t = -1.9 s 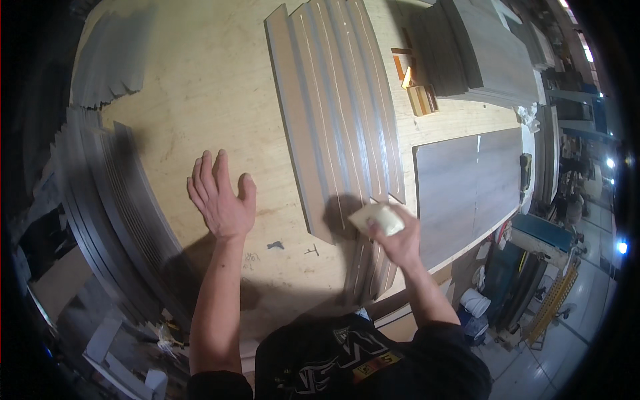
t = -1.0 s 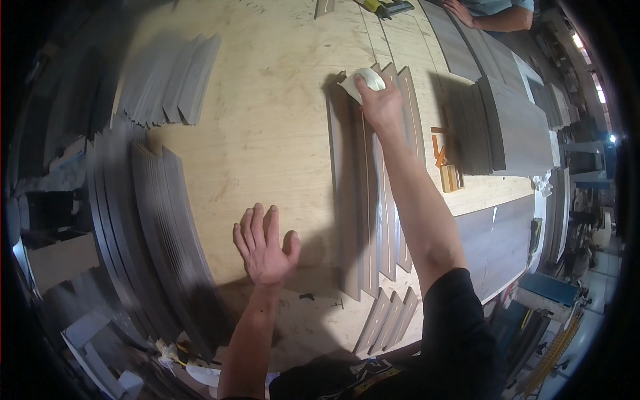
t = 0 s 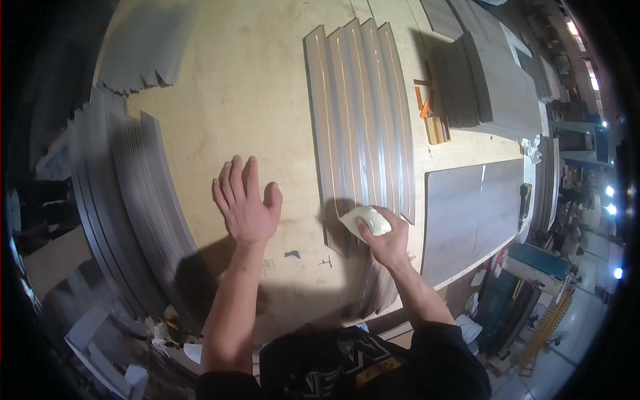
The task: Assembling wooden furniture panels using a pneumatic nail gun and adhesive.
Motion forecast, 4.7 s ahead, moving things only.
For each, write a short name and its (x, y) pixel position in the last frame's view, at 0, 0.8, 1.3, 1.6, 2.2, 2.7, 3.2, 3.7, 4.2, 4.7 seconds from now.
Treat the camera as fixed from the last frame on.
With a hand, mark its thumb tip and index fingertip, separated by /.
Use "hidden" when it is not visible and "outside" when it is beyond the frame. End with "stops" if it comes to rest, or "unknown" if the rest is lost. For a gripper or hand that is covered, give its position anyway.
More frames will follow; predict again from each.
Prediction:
white glue bag: (366, 221) (387, 298) (285, 339) (243, 342) (232, 333) (217, 320) (225, 327) stops
grey wood-grain panel: (505, 82) (505, 82) (505, 82) (505, 82) (505, 82) (505, 82) (505, 82) (505, 82) (499, 91) (492, 208)
left hand: (272, 186)/(252, 159) (271, 179)/(250, 152) (305, 331)/(294, 308) (256, 325)/(247, 315) (232, 320)/(226, 314) (219, 313)/(210, 306) (280, 329)/(279, 325) (483, 211)/(490, 193) (480, 124)/(486, 108) (483, 247)/(490, 238)
right hand: (358, 221)/(364, 208) (403, 275)/(384, 250) (303, 324)/(288, 303) (264, 318)/(257, 314) (242, 317)/(234, 301) (231, 307)/(223, 291) (388, 307)/(383, 295) (449, 291)/(446, 283) (497, 254)/(495, 248) (509, 219)/(501, 213)

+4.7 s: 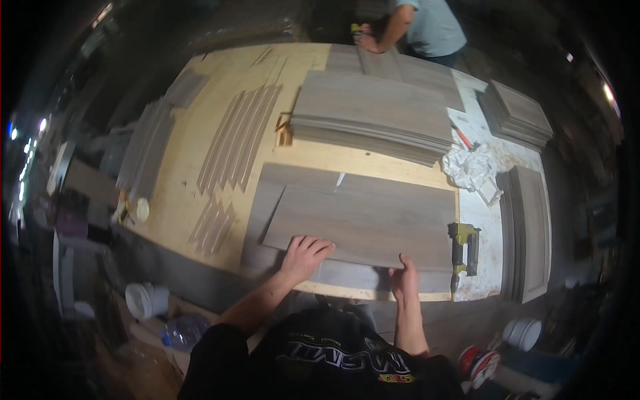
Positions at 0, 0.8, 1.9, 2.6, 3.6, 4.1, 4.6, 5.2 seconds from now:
grey wood-grain panel: (360, 226) (361, 240) (367, 254) (367, 254) (370, 256) (369, 257) (359, 260) (353, 259)
long mitred wood strip: (259, 138) (259, 138) (274, 157) (375, 235) (389, 215) (386, 215) (364, 226) (352, 223)
left hand: (320, 254)/(331, 246) (283, 241)/(275, 229) (252, 233)/(256, 225) (339, 234)/(354, 223) (338, 227)/(348, 210) (341, 223)/(348, 206) (297, 222)/(292, 207) (280, 217)/(277, 210)
right hand: (404, 254)/(402, 251) (435, 264)/(448, 255) (282, 218)/(292, 206) (376, 227)/(369, 233) (429, 222)/(437, 220) (430, 222)/(437, 221) (433, 229)/(437, 225) (435, 226)/(440, 225)

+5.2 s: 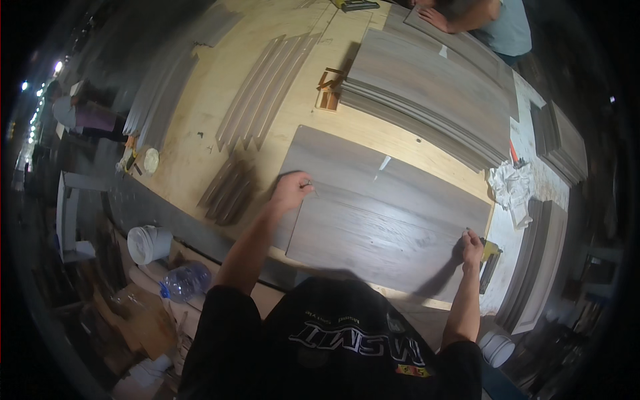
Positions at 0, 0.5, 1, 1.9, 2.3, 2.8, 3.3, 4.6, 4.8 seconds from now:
short mitred wood strip: (241, 200) (241, 200) (253, 200) (424, 269) (467, 286) (454, 258) (460, 250) (453, 268) (453, 268)
left hand: (312, 188)/(309, 179) (274, 205)/(270, 197) (245, 230)/(241, 223) (383, 297)/(391, 279) (383, 307)/(399, 294) (440, 233)/(447, 219) (438, 238)/(447, 224) (280, 167)/(270, 154) (278, 149)/(263, 139)
right hand: (464, 233)/(468, 232) (471, 248)/(479, 242) (407, 225)/(413, 215) (440, 261)/(434, 247) (462, 284)/(464, 275) (443, 261)/(457, 254) (447, 251)/(459, 244) (410, 276)/(420, 266) (378, 266)/(389, 254)

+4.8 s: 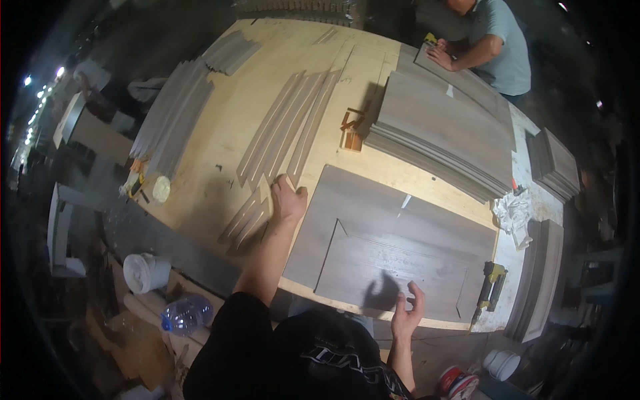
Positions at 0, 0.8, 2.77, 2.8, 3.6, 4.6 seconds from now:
grey wood-grain panel: (392, 270) (392, 270) (402, 275) (402, 275) (402, 275) (383, 291)
long mitred wood strip: (403, 240) (403, 240) (403, 240) (403, 240) (398, 246) (391, 252)
long mitred wood strip: (313, 128) (338, 184) (415, 313) (415, 313) (419, 312) (392, 327)
short mitred wood strip: (466, 292) (466, 292) (466, 292) (466, 292) (469, 286) (451, 312)
left hand: (301, 187)/(285, 176) (310, 266)/(316, 259) (360, 307)/(376, 291) (360, 307)/(376, 292) (352, 291)/(358, 272) (334, 270)/(336, 249)
right hand: (403, 296)/(412, 284) (326, 253)/(337, 237) (431, 320)/(433, 308) (431, 320)/(433, 308) (448, 307)/(455, 295) (443, 328)/(451, 324)

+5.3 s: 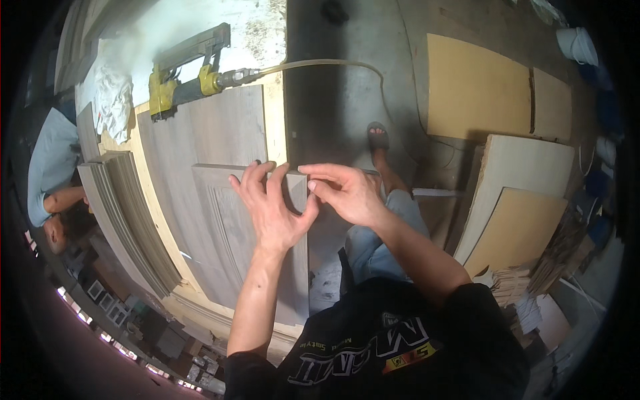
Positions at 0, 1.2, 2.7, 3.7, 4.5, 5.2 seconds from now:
grey wood-grain panel: (250, 245) (253, 240) (249, 234) (267, 243) (265, 243) (268, 263)
long mitred wood strip: (212, 235) (209, 224) (210, 230) (218, 231) (217, 230) (227, 258)
long mitred wood strip: (297, 255) (293, 250) (296, 254) (305, 253) (304, 252) (314, 293)
short mitred wood strip: (240, 175) (236, 172) (236, 175) (240, 178) (241, 177) (264, 195)
yellow pneumatic nail gun: (190, 75) (190, 75) (189, 71) (360, 207) (356, 202) (402, 167)
left hand: (307, 197)/(285, 165) (291, 191)/(284, 175) (312, 197)/(288, 169) (300, 193)/(279, 169) (294, 195)/(277, 170) (339, 216)/(325, 201)
right hand: (314, 184)/(303, 170) (302, 197)/(315, 197) (190, 99)/(175, 97) (360, 233)/(346, 183) (357, 228)/(341, 178) (415, 198)/(406, 138)

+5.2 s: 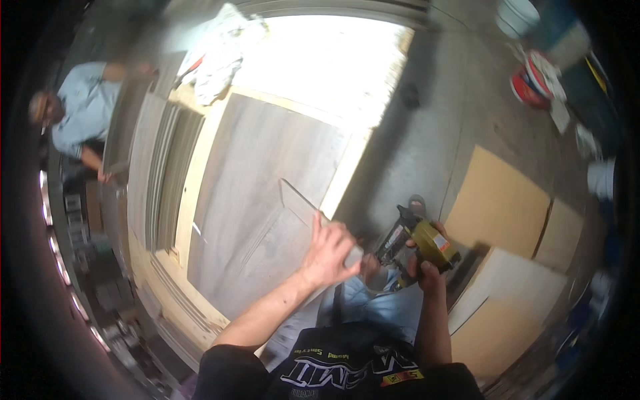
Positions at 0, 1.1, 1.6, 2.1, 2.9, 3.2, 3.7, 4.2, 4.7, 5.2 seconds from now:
grey wood-grain panel: (280, 270) (242, 264) (245, 268) (246, 268) (247, 266) (246, 268) (238, 285) (247, 277) (288, 246) (287, 257)
long mitred wood strip: (250, 248) (226, 239) (229, 244) (241, 244) (244, 243) (243, 243) (232, 255) (231, 248) (296, 210) (322, 266)
long mitred wood strip: (305, 312) (253, 293) (255, 298) (255, 294) (254, 292) (254, 295) (235, 316) (251, 309) (279, 275) (253, 251)
short mitred wood strip: (310, 215) (296, 255) (299, 264) (303, 284) (304, 286) (305, 287) (303, 300) (316, 276) (374, 291) (285, 324)
yellow pneumatic nail gun: (420, 240) (400, 226) (388, 245) (353, 262) (346, 264) (351, 260) (337, 107) (329, 74) stops
left hand: (355, 260)/(351, 242) (285, 222)/(266, 215) (288, 231)/(271, 224) (304, 258)/(287, 245) (308, 262)/(289, 249) (309, 260)/(291, 248) (316, 249)/(304, 243) (316, 311)/(305, 309) (342, 313)/(331, 305) (312, 320)/(303, 321)
right hand: (422, 264)/(431, 220) (404, 247)/(394, 205) (390, 264)/(383, 220) (358, 285)/(347, 246) (351, 286)/(338, 249) (358, 281)/(344, 246) (338, 139)/(306, 92) (281, 241)/(267, 229) (365, 245)/(360, 233) (299, 240)/(296, 229)

